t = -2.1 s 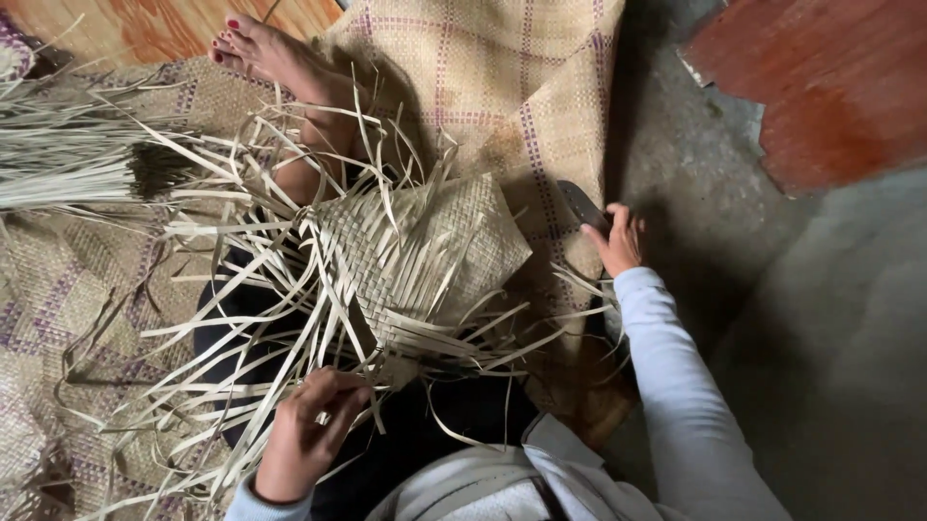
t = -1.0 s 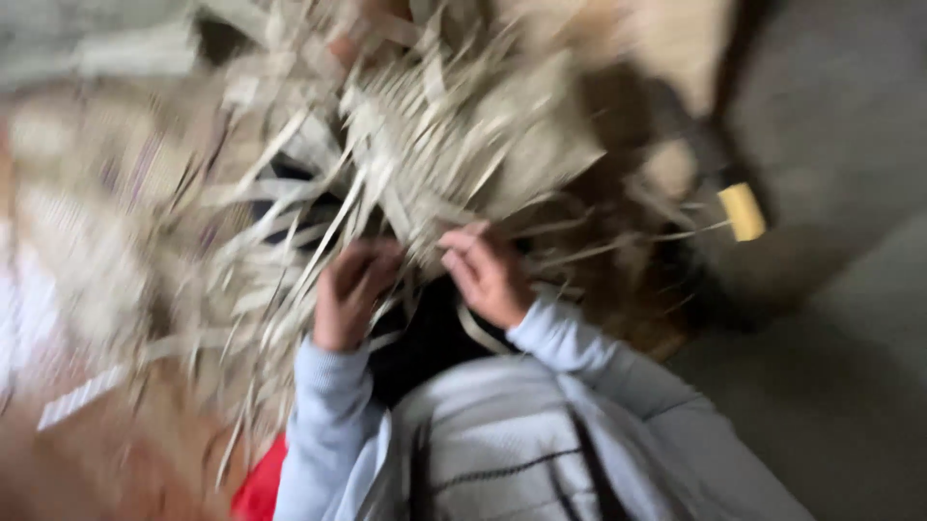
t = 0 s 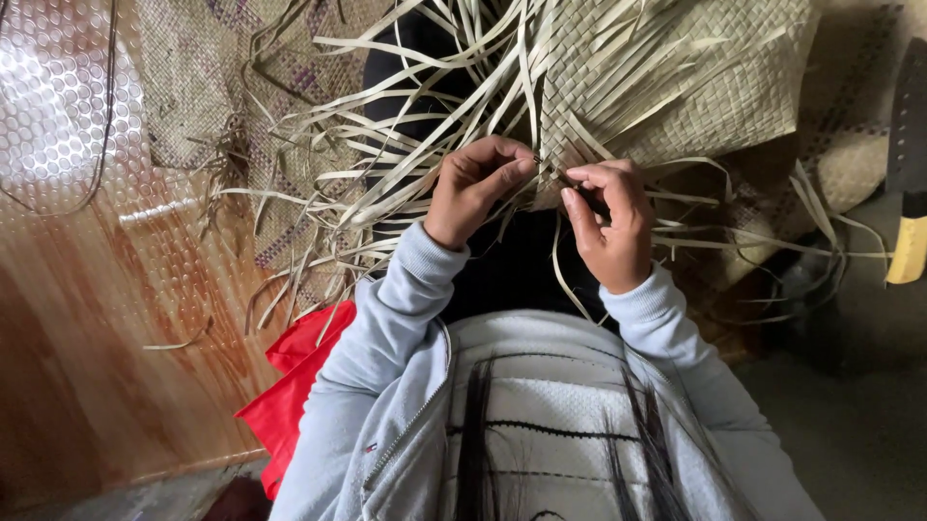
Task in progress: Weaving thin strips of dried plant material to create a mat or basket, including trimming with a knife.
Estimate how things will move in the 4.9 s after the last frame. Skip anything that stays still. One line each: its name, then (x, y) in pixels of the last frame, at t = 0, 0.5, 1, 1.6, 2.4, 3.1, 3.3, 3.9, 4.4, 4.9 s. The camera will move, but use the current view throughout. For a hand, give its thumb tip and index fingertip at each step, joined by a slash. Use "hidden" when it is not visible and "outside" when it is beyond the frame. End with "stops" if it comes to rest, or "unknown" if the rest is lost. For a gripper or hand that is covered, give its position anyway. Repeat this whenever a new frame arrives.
partly woven straw basket: (652, 80) (654, 80) (655, 77) (661, 42) (654, 49) (622, 70) (624, 73) (629, 92) stops
thin black weaving awl: (582, 192) (586, 191) (586, 192) hidden hidden (694, 263) (753, 226) (577, 178) (561, 173) (582, 212)
left hand: (535, 168)/(536, 162) (536, 165)/(535, 159) (549, 170)/(540, 148) (579, 179)/(571, 161) (551, 183)/(528, 171) (511, 135)/(507, 149) (509, 136)/(514, 143) (515, 152)/(513, 145) (525, 166)/(518, 149) (529, 176)/(522, 123)
right hand: (564, 183)/(568, 170) (568, 183)/(570, 170) (569, 185)/(570, 177) (591, 192)/(592, 183) (585, 206)/(571, 188) (653, 250)/(668, 244) (690, 200)/(712, 202) (566, 167)/(570, 168) (548, 174)/(557, 170) (575, 208)/(579, 205)

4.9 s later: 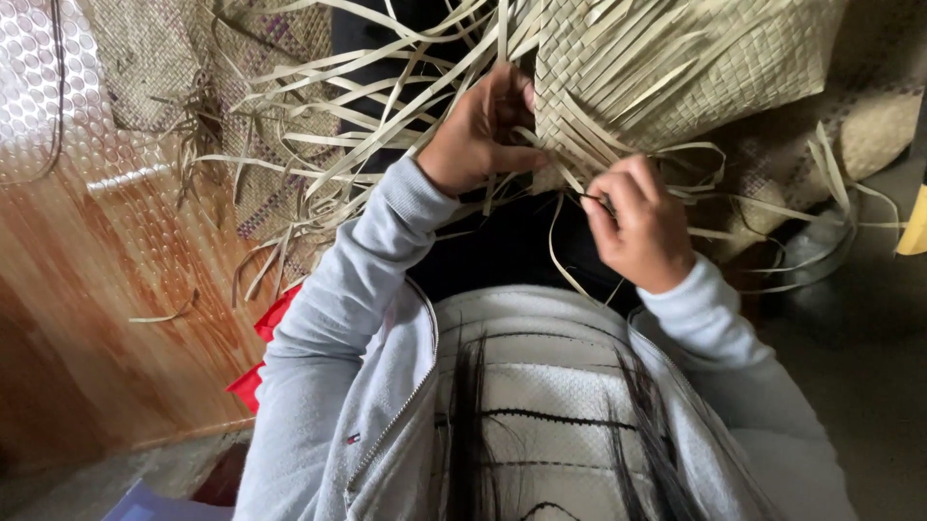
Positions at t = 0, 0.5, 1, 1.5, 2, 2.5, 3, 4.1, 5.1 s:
partly woven straw basket: (659, 65) (660, 75) (658, 68) (660, 69) (662, 73) (660, 86) stops
thin black weaving awl: (600, 203) (602, 189) (635, 207) (637, 208) (686, 209) hidden hidden hidden hidden
left hand: (542, 162)/(536, 105) (542, 172)/(542, 115) (539, 154)/(528, 103) (545, 141)/(537, 133) (544, 159)/(548, 137) (542, 167)/(543, 151) (537, 163)/(534, 148) (533, 140)/(541, 147) (529, 144)/(542, 146)
right hand: (592, 197)/(597, 195) (578, 189)/(580, 187) (613, 204)/(612, 202) (621, 214)/(615, 212) (666, 212)/(670, 198) (589, 187)/(567, 151) (596, 187)/(567, 147) (588, 176)/(566, 148) (590, 178)/(566, 148)

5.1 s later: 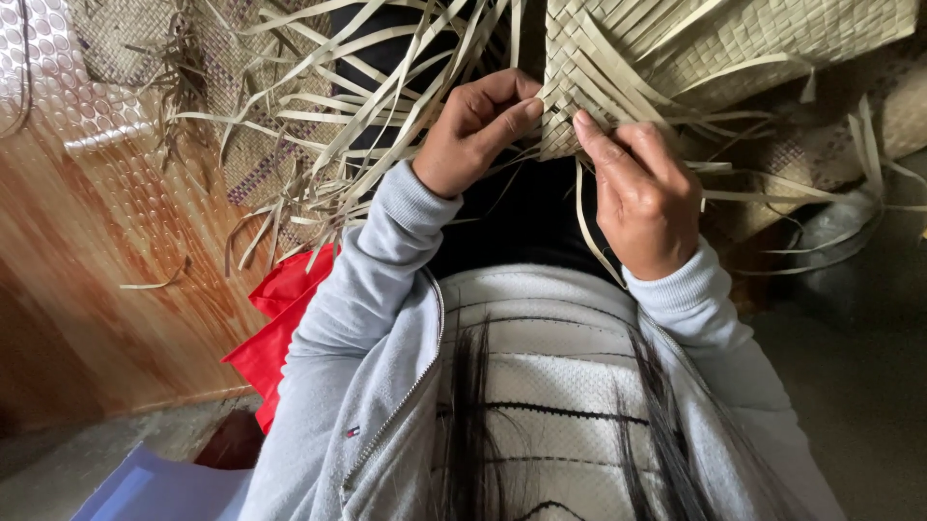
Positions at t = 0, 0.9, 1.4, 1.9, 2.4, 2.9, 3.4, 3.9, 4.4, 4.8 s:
yellow-handled knife: outside outside outside outside outside outside outside (734, 167) (709, 158) (835, 175)
partly woven straw basket: (688, 46) (688, 28) outside outside outside outside outside (686, 1) (708, 20) (699, 22)
left hand: (535, 109)/(549, 111) (511, 92)/(504, 91) (432, 242)/(441, 238) (567, 226)/(565, 212) (576, 244)/(573, 232) (577, 248)/(583, 242) (591, 260)/(604, 252) (665, 292)/(684, 290) (614, 213)/(629, 197) (585, 140)/(587, 130)
right hand: (602, 148)/(577, 113) (561, 141)/(558, 99) (562, 151)/(562, 92) (615, 180)/(598, 144) (639, 242)/(626, 230) outside outside (690, 176)/(699, 183) (614, 214)/(656, 200) (657, 225)/(693, 202)

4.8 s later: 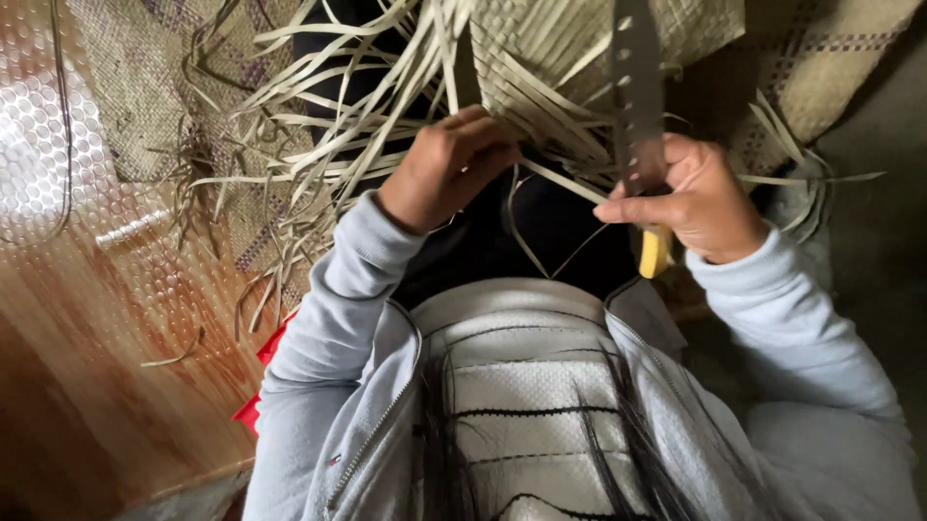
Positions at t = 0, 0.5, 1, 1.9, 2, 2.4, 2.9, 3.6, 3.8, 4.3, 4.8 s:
yellow-handled knife: (640, 137) (610, 157) (594, 175) (598, 206) (599, 206) (582, 259) (797, 126) (814, 98) (804, 92) (773, 159) (773, 159)
partly woven straw basket: (587, 51) (582, 51) (574, 56) (579, 64) (580, 65) (588, 69) (581, 74) (581, 69) (581, 69) (590, 68) (595, 72)
left hand: (519, 158)/(520, 149) (588, 223)/(586, 208) (584, 211)/(572, 203) (573, 222)/(565, 210) (572, 222)/(562, 210) (562, 202)/(556, 195) (526, 234)/(543, 217) (441, 220)/(439, 216) (443, 196)/(441, 189) (463, 139)/(474, 131) (471, 144)/(480, 137)
right hand: (601, 221)/(627, 197) (610, 239)/(609, 201) (604, 215)/(608, 215) (603, 232)/(634, 245) (601, 231)/(635, 245) (603, 273)/(616, 272) (788, 125)/(787, 130) (822, 115)/(850, 122) (808, 105)/(843, 91) (536, 177)/(550, 156) (538, 176)/(547, 159)

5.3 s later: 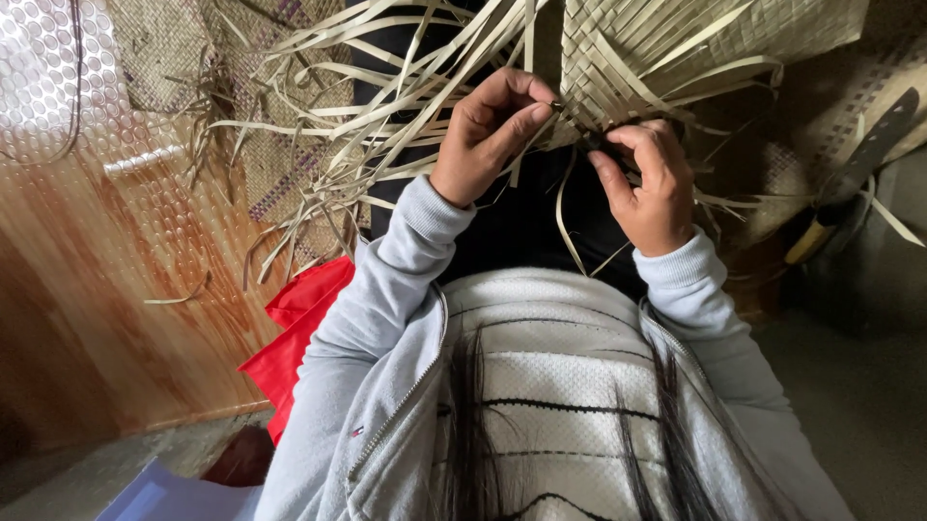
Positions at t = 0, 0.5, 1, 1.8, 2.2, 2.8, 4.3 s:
partly woven straw basket: (688, 46) (685, 51) (684, 48) (670, 57) (651, 66) (616, 65) (578, 13)
thin black weaving awl: (597, 140) (602, 144) (602, 148) (593, 155) (590, 165) hidden (589, 126)
left hand: (545, 113)/(551, 100) (561, 115)/(555, 101) (555, 121)/(564, 97) (563, 127)/(564, 105) (572, 127)/(558, 126) (543, 89)/(535, 98) (572, 93)/(552, 84)
right hand: (594, 155)/(610, 138) (603, 159)/(608, 133) (601, 167)/(606, 137) (601, 168)/(593, 141) (602, 173)/(594, 149) (612, 178)/(586, 132) (607, 135)/(608, 128)

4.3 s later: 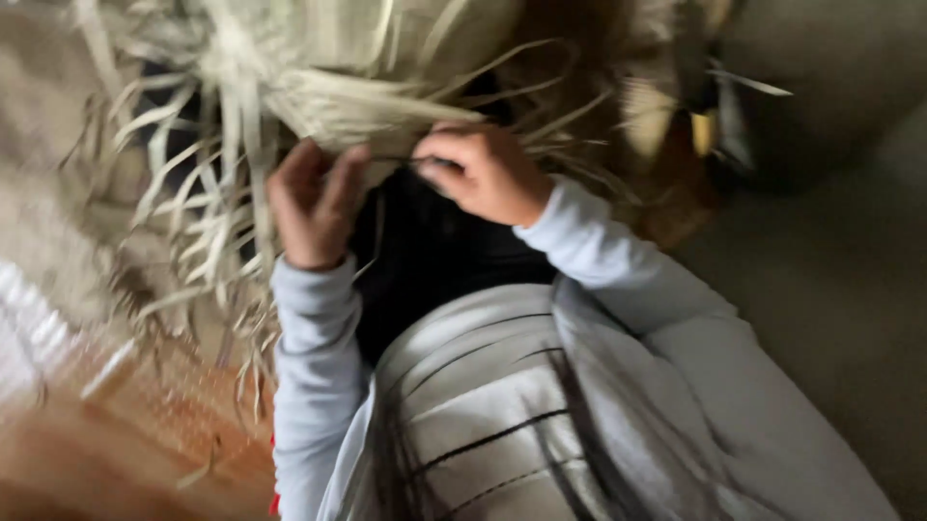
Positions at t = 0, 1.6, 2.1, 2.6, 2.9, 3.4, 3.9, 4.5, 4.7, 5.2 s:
yellow-handled knife: (698, 80) (689, 106) (725, 95) (762, 84) (804, 61) outside outside hidden hidden hidden
partly woven straw basket: (374, 65) (348, 62) (383, 30) stops
thin black weaving awl: (420, 161) (705, 37) (759, 63) (813, 90) (845, 106) (784, 70) (704, 23) hidden hidden hidden
scrap straw strips: hidden (708, 150) (708, 150) (708, 150) (702, 187) (692, 191) (478, 195) (86, 510) hidden hidden
left hand: (373, 153)/(357, 153) (242, 108)/(240, 105) (296, 222)/(218, 227) (673, 178)/(705, 164) (660, 173)/(674, 167) (632, 184)/(636, 179) (409, 189)/(415, 170) (110, 465)/(105, 449) (220, 379)/(220, 369) (286, 326)/(294, 318)
right hand: (424, 169)/(420, 163) (684, 61)/(692, 62) unknown

